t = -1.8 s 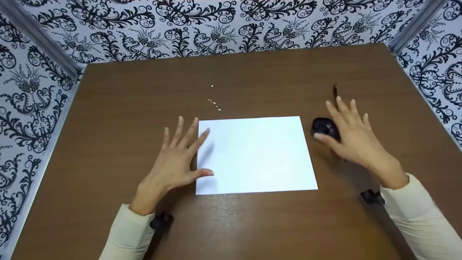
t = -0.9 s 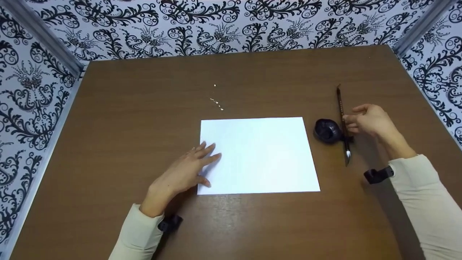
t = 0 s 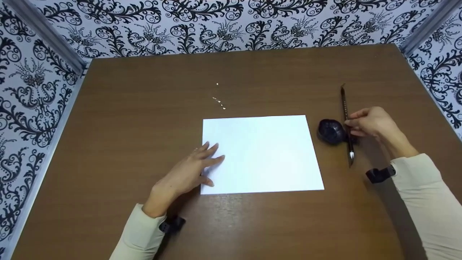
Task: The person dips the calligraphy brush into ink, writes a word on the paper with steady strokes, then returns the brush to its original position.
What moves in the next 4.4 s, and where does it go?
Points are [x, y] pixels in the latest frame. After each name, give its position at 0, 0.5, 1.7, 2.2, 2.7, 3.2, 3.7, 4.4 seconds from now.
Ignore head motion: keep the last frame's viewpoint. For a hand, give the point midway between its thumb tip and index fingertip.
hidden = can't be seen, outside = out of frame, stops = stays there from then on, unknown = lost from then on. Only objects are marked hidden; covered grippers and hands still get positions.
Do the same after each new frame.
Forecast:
dark calligraphy brush: [346, 124] [347, 124] [379, 79] [366, 87] [359, 91] [356, 77] [303, 71] [242, 83]
left hand: [219, 173] [220, 173] [220, 173] [221, 174] [222, 177] [224, 182] stops
right hand: [348, 122] [347, 123] [372, 89] [360, 98] [355, 101] [346, 87] [293, 82] [239, 91]

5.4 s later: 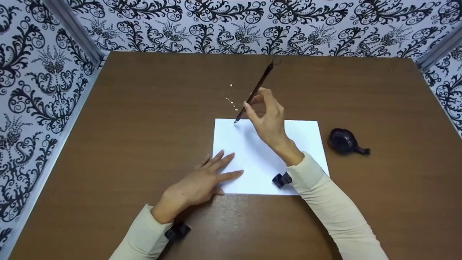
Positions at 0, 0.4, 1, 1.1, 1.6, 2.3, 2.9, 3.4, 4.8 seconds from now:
dark calligraphy brush: [254, 93] [254, 94] [250, 95] [249, 95] [246, 98] [240, 102] [252, 95] [250, 96] [246, 99]
right hand: [250, 100] [249, 100] [246, 102] [245, 103] [243, 106] [237, 110] [248, 103] [245, 103] [245, 108]

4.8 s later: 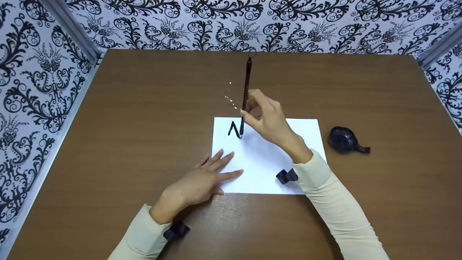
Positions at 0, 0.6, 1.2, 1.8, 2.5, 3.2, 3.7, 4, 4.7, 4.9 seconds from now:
dark calligraphy brush: [245, 97] [249, 95] [249, 95] [265, 88] [273, 92] [269, 93] [266, 95] stops
right hand: [245, 107] [246, 103] [247, 102] [260, 97] [267, 101] [264, 101] [261, 102] stops

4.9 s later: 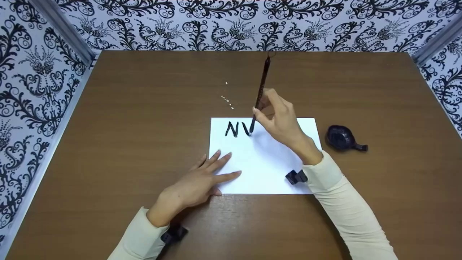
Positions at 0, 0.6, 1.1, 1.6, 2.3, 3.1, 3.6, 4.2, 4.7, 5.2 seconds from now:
dark calligraphy brush: [260, 95] [258, 97] [259, 97] [261, 95] [263, 94] [284, 89] [280, 90] [277, 91] stops
right hand: [256, 105] [256, 107] [256, 105] [257, 103] [260, 100] [279, 97] [276, 98] [273, 100] [272, 101] [270, 104]

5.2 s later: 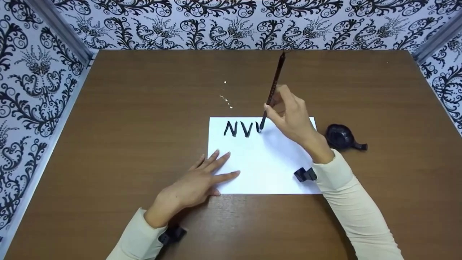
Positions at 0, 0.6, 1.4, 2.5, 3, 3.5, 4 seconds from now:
dark calligraphy brush: [272, 92] [270, 94] [288, 84] [281, 88] [277, 91] [278, 91] [285, 85]
right hand: [269, 103] [269, 105] [283, 94] [277, 97] [274, 100] [276, 101] [279, 96]

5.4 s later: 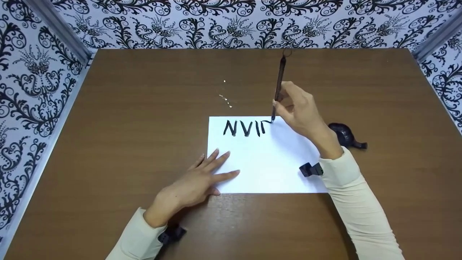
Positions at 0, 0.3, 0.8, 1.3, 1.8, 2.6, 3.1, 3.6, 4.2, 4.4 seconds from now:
dark calligraphy brush: [278, 90] [276, 91] [271, 95] [265, 100] [270, 95] [309, 87] [303, 90] [299, 92] stops
right hand: [276, 98] [275, 101] [270, 105] [264, 109] [267, 106] [300, 98] [295, 99] [292, 102] stops

